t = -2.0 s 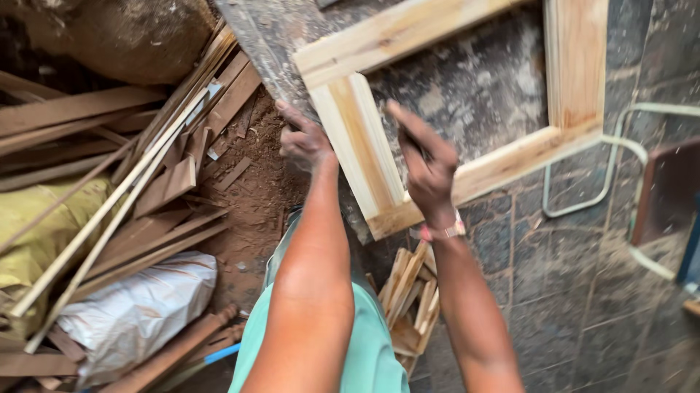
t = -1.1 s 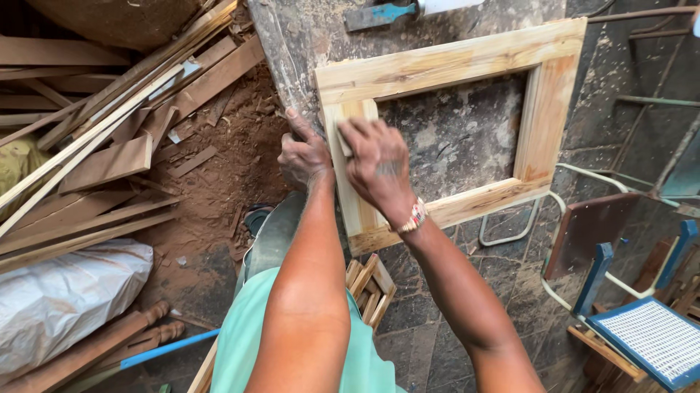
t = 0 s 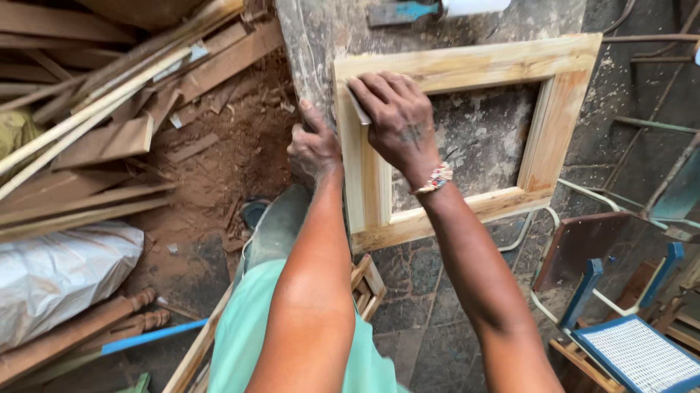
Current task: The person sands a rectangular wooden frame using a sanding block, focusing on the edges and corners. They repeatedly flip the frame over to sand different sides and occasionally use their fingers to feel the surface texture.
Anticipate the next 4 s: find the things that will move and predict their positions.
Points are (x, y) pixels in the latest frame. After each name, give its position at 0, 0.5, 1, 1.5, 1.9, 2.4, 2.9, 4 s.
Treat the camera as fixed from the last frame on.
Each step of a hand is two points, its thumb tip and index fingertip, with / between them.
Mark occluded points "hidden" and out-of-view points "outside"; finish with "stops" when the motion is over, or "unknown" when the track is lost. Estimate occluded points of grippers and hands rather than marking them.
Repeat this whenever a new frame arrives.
dark flat scraper with beige putty: (362, 107) (338, 136) (324, 108) (448, 137) (427, 143) (431, 152) (424, 146) (435, 151)
left hand: (308, 103)/(313, 129) (287, 120)/(295, 147) (289, 104)/(280, 125) (273, 95)/(286, 130) (267, 96)/(280, 127) (252, 95)/(262, 132) (252, 89)/(268, 130) (243, 95)/(249, 138)
right hand: (361, 105)/(348, 92) (363, 130)/(345, 111) (305, 124)/(311, 87) (444, 141)/(446, 116) (427, 146)/(433, 127) (428, 170)/(452, 154) (410, 167)/(434, 133) (331, 129)/(351, 100)

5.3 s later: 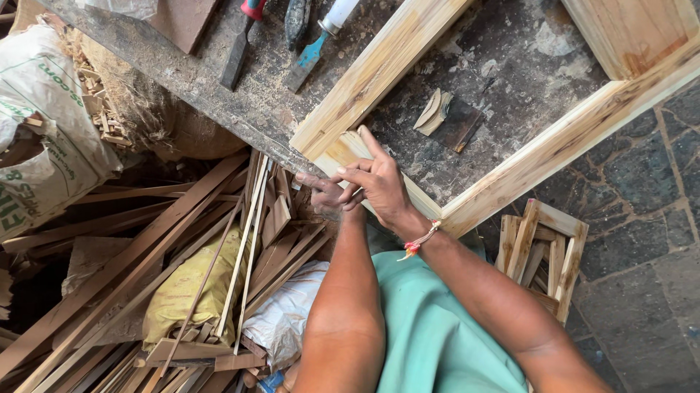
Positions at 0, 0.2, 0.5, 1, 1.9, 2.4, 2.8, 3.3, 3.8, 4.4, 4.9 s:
left hand: (309, 172)/(345, 175) (316, 170)/(354, 174) (317, 172)/(356, 176) (302, 175)/(336, 183) (301, 173)/(335, 180) (302, 173)/(334, 180) (302, 173)/(333, 183) (307, 173)/(334, 187) (305, 171)/(334, 180) (319, 182)/(324, 188) (307, 173)/(335, 167)
right hand: (342, 171)/(365, 130) (333, 174)/(369, 129) (313, 178)/(364, 130) (347, 164)/(370, 129) (351, 168)/(363, 132) (346, 168)/(362, 130) (340, 171)/(359, 130) (346, 176)/(364, 135) (340, 175)/(353, 132) (466, 243)/(455, 208) (479, 252)/(455, 218)

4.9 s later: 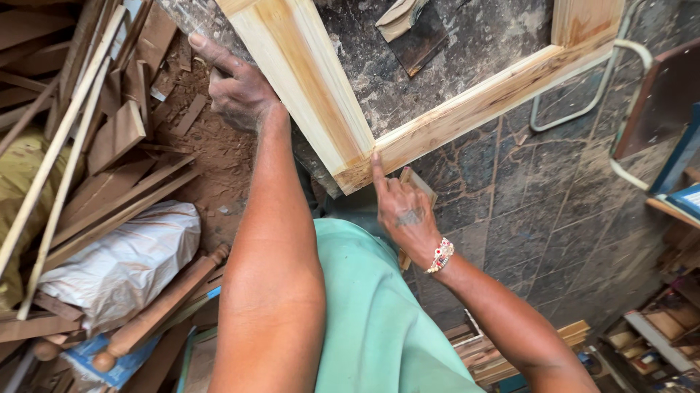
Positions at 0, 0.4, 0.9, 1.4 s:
right hand: (391, 192)/(380, 150) (382, 172)/(376, 132) (394, 171)/(389, 133) (401, 165)/(390, 137)

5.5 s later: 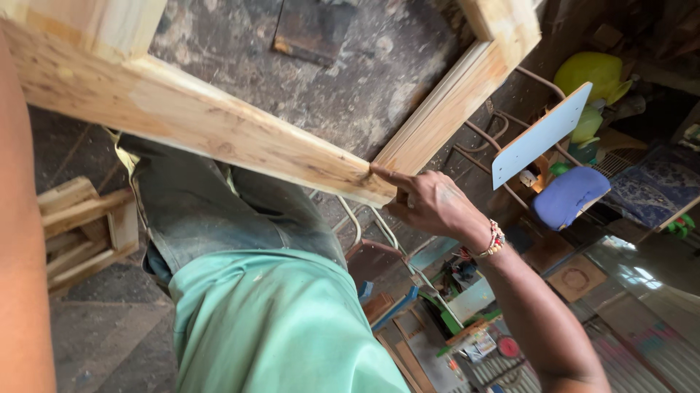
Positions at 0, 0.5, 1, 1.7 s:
right hand: (387, 204)/(374, 159) (362, 184)/(362, 156) (376, 157)/(388, 114) (351, 69)/(354, 15)

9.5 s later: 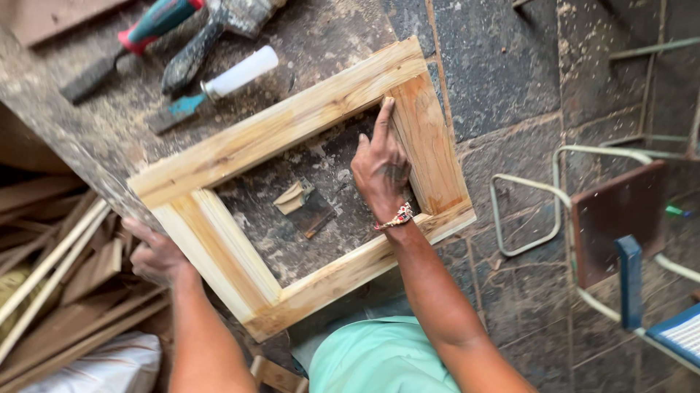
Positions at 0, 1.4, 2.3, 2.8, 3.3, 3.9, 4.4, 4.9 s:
left hand: (128, 218)/(159, 243) (129, 217)/(171, 233) (135, 215)/(181, 232) (133, 216)/(180, 229) (134, 215)/(181, 230) (137, 216)/(176, 229) (142, 216)/(180, 234) (144, 211)/(181, 234)
right hand: (364, 136)/(398, 95) (355, 152)/(355, 109) (352, 140)/(345, 105) (363, 140)/(354, 105) (369, 139)/(357, 104) (353, 153)/(340, 127) (308, 171)/(293, 145) (335, 144)/(324, 115)

